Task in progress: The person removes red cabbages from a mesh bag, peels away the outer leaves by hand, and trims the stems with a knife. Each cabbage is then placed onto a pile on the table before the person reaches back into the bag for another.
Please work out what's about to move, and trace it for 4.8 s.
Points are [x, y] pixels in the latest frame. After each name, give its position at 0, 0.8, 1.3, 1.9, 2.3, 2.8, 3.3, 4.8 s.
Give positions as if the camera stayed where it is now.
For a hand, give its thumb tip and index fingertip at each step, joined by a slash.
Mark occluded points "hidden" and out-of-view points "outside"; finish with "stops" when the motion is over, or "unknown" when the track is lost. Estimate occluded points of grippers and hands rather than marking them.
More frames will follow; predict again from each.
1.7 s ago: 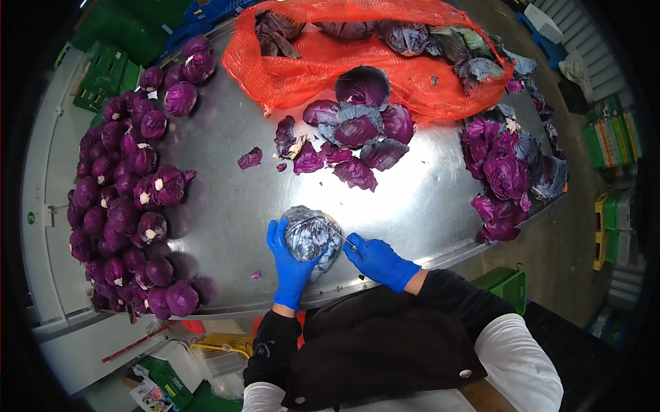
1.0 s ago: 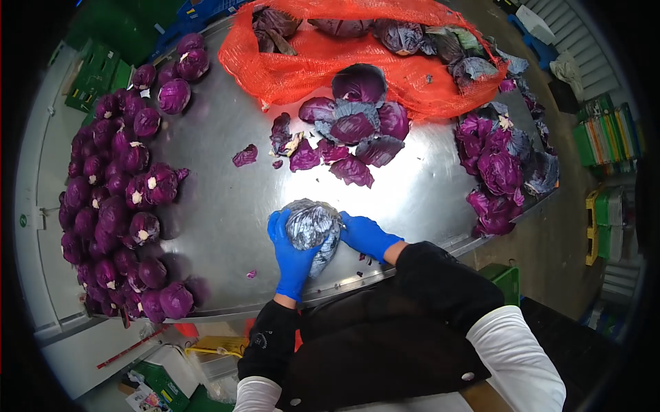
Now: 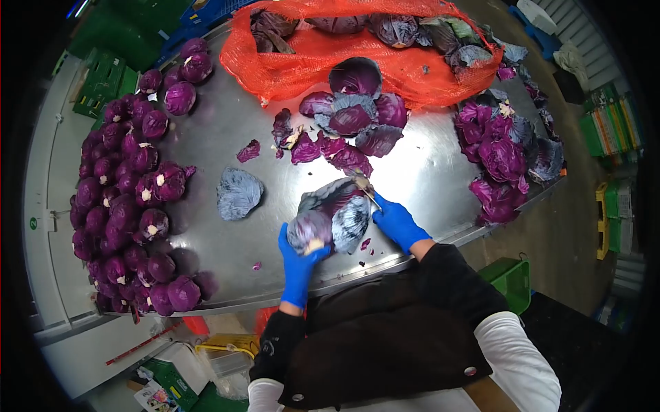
red cabbage: [308, 233] [325, 245] [320, 229] [349, 237] [352, 242] [350, 242] [344, 237] [350, 212]
curved knife: [370, 198] [344, 233] [324, 225] [377, 180] [369, 208] [361, 228] [370, 218] hidden
bunch of outer cabbage leaves: [342, 211] [434, 115] stops
left hand: [325, 246]/[282, 224] [346, 257]/[309, 231] [339, 239]/[301, 220] [360, 261]/[332, 222] [365, 256]/[328, 210] [371, 258]/[330, 217] [348, 236]/[328, 216] [358, 225]/[325, 192]
right hand: [374, 215]/[368, 190] [342, 245]/[343, 218] [341, 241]/[341, 214] [366, 186]/[371, 188] [352, 225]/[360, 215] [360, 247]/[364, 228] [365, 234]/[361, 216] [360, 216]/[357, 182]

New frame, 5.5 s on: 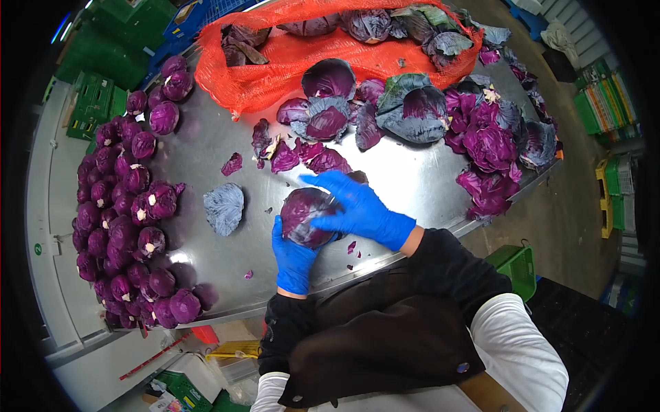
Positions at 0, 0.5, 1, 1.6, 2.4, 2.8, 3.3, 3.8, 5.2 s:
red cabbage: [308, 217] [323, 228] [324, 225] [307, 228] [304, 233] [291, 238] [298, 231] [316, 225] [306, 226]
curved knife: hidden [311, 223] [309, 219] [356, 200] [291, 233] [356, 186] [337, 205] [317, 207] [338, 209]
purple cabbage leaf: hidden hidden hidden hidden hidden [329, 215] [337, 223] [394, 172] [394, 172]
left hand: [281, 220]/[300, 200] [308, 222]/[307, 211] [308, 214]/[315, 209] [273, 224]/[299, 210] [266, 227]/[300, 207] [252, 248]/[287, 211] [262, 247]/[278, 216] [337, 235]/[292, 213] [324, 238]/[285, 220]
right hand: [318, 220]/[309, 178] [332, 237]/[326, 221] [333, 228]/[323, 214] [347, 219]/[335, 184] [324, 247]/[302, 215] [350, 201]/[350, 182] [334, 208]/[333, 199] [334, 224]/[332, 198] [331, 221]/[329, 200]

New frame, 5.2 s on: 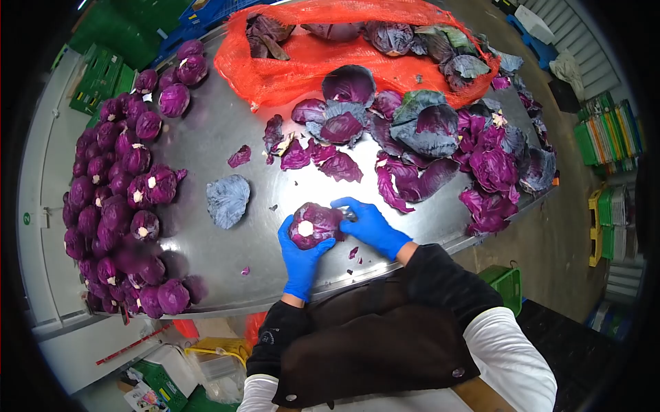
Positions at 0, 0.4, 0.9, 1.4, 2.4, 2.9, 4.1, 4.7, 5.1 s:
red cabbage: [313, 227] [326, 232] [290, 236] [267, 227] [164, 108] hidden hidden hidden hidden
red cabbage: [464, 71] [464, 71] [464, 71] [464, 71] [464, 71] [464, 71] [418, 81] [399, 79] [348, 129]
curved knife: [346, 213] [307, 207] [392, 185] [375, 172] [402, 166] [407, 133] hidden hidden [370, 135]
purple cabbage leaf: hidden hidden [355, 213] [435, 179] stops
left hand: [331, 240]/[292, 219] [335, 250]/[304, 215] [252, 242]/[283, 223] [236, 233]/[262, 210] [154, 98]/[166, 87] [353, 73]/[360, 73] [405, 91]/[405, 85] [377, 72]/[398, 77] [302, 132]/[328, 124]
right hand: [339, 224]/[339, 204] [322, 225]/[325, 203] [384, 195]/[389, 190] [367, 185]/[366, 183] [395, 180]/[392, 185] [400, 133]/[402, 125] [448, 83]/[454, 77] [413, 73]/[420, 56] [383, 164]/[383, 106]

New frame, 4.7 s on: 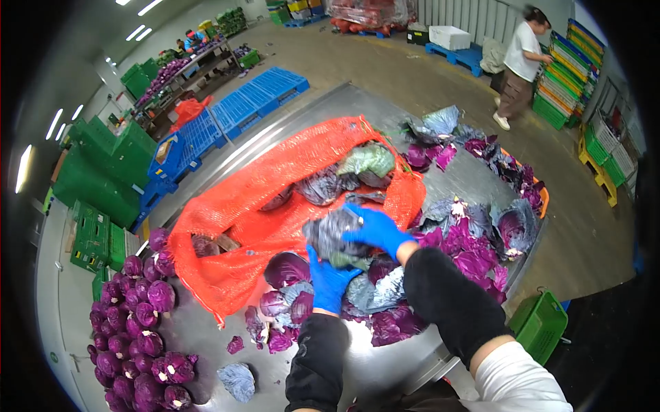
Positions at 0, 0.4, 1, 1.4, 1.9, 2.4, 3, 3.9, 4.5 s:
red cabbage: [338, 237] [298, 335] [315, 403] [310, 403] [311, 393] [312, 390] [314, 400] [336, 404] [339, 384]
curved knife: hidden [305, 359] [313, 369] [349, 328] [347, 389] [342, 379] [340, 385] [383, 351] [331, 380]
bunch of outer cabbage leaves: hidden hidden hidden hidden hidden hidden outside [336, 354] [285, 395]
blue-grey cabbage leaf: hidden hidden hidden [333, 335] [345, 325] stops
left hand: [311, 251]/[336, 238] [264, 344]/[286, 322] outside/[290, 403] outside/[292, 399] [336, 401]/[298, 386] [337, 398]/[299, 382] [335, 410]/[298, 394] outside/[317, 403] [356, 396]/[313, 373]
right hand: [344, 236]/[347, 205] [328, 371]/[305, 337] [309, 390]/[305, 377] [346, 338]/[352, 325] [355, 400]/[358, 393] [350, 390]/[355, 383] [351, 399]/[345, 377] [364, 336]/[366, 340] [345, 390]/[340, 368]

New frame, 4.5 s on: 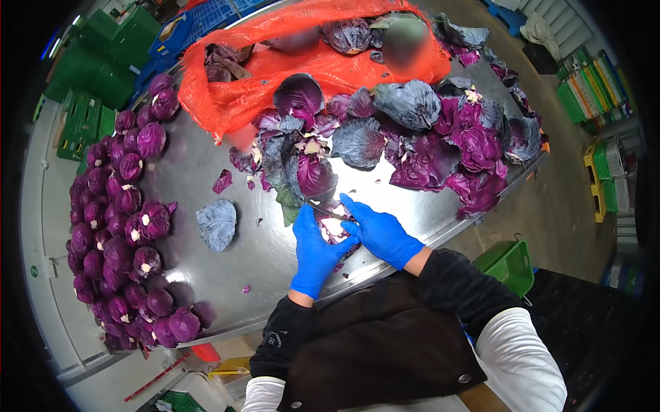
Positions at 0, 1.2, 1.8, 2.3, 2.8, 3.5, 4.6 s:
red cabbage: [335, 227] [333, 226] [336, 230] [344, 213] [343, 235] [326, 248] [342, 252]
curved knife: [332, 212] [331, 208] [335, 204] hidden hidden [383, 194] [375, 206]
left hand: [355, 240]/[311, 203] [354, 241]/[302, 204] [343, 262]/[310, 209] [368, 240]/[320, 205] [357, 265]/[315, 217] [339, 266]/[298, 235] [359, 276]/[323, 234]
right hand: [346, 226]/[344, 198] [338, 217]/[336, 197] [339, 214]/[336, 182] [350, 197]/[354, 182] [361, 196]/[367, 179] [389, 205]/[397, 194] [369, 209]/[375, 203]

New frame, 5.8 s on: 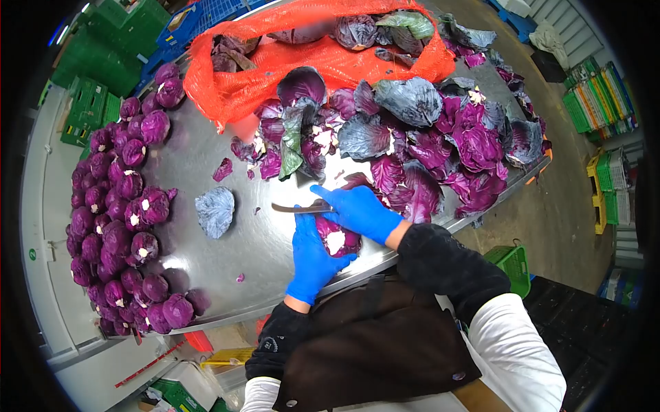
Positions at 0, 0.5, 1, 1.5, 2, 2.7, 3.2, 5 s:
red cabbage: [336, 234] [298, 268] [295, 254] [293, 258] [299, 256] [282, 246] [294, 266] [269, 261]
curved knife: [304, 209] [324, 185] [305, 219] [288, 251] [301, 232] [343, 205] [282, 212] [295, 202]
left hand: [354, 255]/[310, 207] [324, 273]/[286, 241] [317, 271]/[282, 237] [305, 268]/[278, 234] [311, 266]/[277, 237] [273, 247]/[261, 228] [253, 249]/[284, 236] [299, 266]/[288, 246]
right hand: [326, 216]/[320, 189] [328, 215]/[333, 185] [304, 263]/[290, 223] [313, 267]/[304, 247] [315, 253]/[310, 234] [343, 215]/[342, 208] [302, 247]/[305, 236] [313, 241]/[304, 233]

